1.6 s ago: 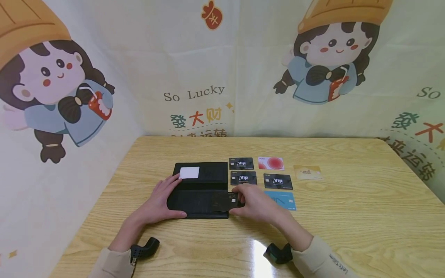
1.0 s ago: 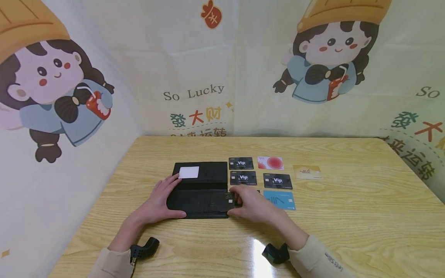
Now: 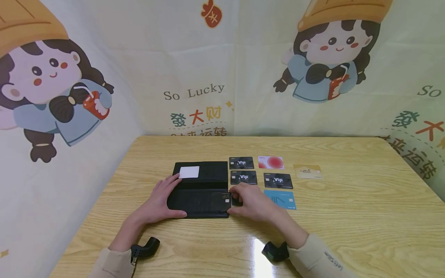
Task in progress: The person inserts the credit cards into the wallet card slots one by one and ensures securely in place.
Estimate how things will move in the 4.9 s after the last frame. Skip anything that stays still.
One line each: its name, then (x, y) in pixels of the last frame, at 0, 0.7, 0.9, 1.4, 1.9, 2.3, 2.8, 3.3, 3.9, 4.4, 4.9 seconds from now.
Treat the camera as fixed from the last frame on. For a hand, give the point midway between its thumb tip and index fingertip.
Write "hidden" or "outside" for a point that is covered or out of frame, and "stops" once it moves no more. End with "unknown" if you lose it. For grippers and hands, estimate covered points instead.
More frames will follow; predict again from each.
right hand: (228, 205) (219, 205) (218, 205) (214, 206) (217, 204) (239, 197) (255, 202) (257, 203) (257, 201) (254, 204) (253, 200)

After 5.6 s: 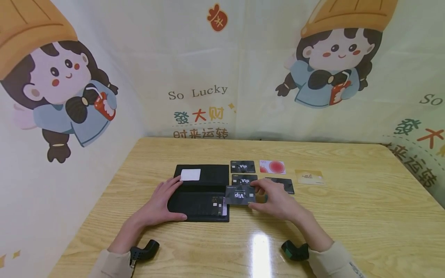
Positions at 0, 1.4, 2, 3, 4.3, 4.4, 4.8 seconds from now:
black card with white Vip lettering: (241, 195) (222, 201) (221, 205) (219, 204) (212, 204) stops
right hand: (250, 199) (231, 206) (229, 208) (229, 208) (216, 208) (215, 208) (212, 208)

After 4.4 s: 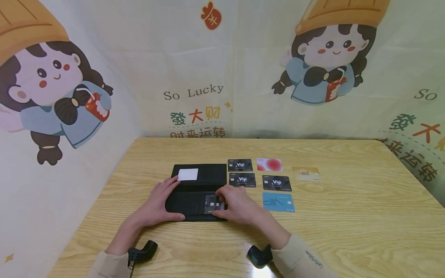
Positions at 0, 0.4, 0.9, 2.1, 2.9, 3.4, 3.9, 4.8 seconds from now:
right hand: (213, 208) (210, 208) (209, 208) (242, 198) (271, 199) (282, 201) (284, 202) (278, 204)

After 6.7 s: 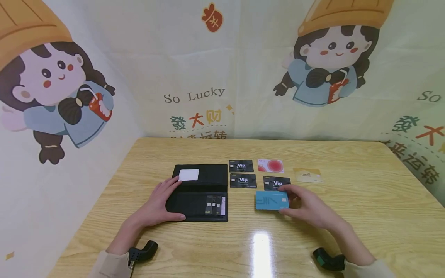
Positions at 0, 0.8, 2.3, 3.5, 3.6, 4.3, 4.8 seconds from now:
light blue VIP card: (272, 200) (244, 201) (216, 203) (214, 206) (213, 205) (206, 206) (205, 206)
right hand: (279, 203) (250, 204) (221, 207) (222, 210) (221, 209) (208, 210) (204, 210)

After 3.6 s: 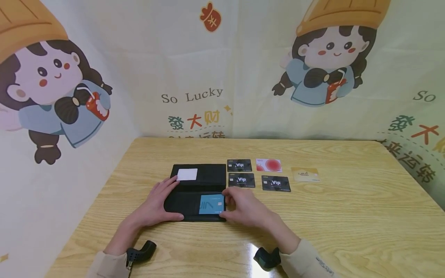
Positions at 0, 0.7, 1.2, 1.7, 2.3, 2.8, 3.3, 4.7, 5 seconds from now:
light blue VIP card: (211, 204) (205, 205) stops
right hand: (220, 208) (207, 209) (203, 208) (203, 207) (228, 195) (257, 185) (279, 182) (284, 187) (284, 186)

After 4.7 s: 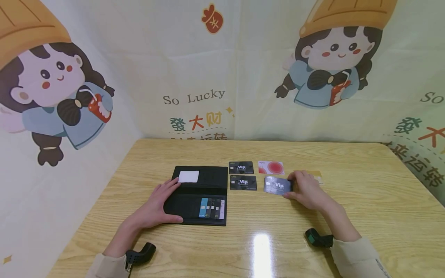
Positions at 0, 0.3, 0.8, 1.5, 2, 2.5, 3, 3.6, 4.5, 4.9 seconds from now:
black card with white Vip lettering: (279, 186) (278, 186) (280, 187) (263, 179) (246, 176) (236, 176) (232, 179) (232, 179) (227, 180) (224, 181)
right hand: (287, 189) (287, 189) (288, 189) (271, 182) (253, 179) (241, 178) (235, 180) (239, 180) (228, 181) (226, 182)

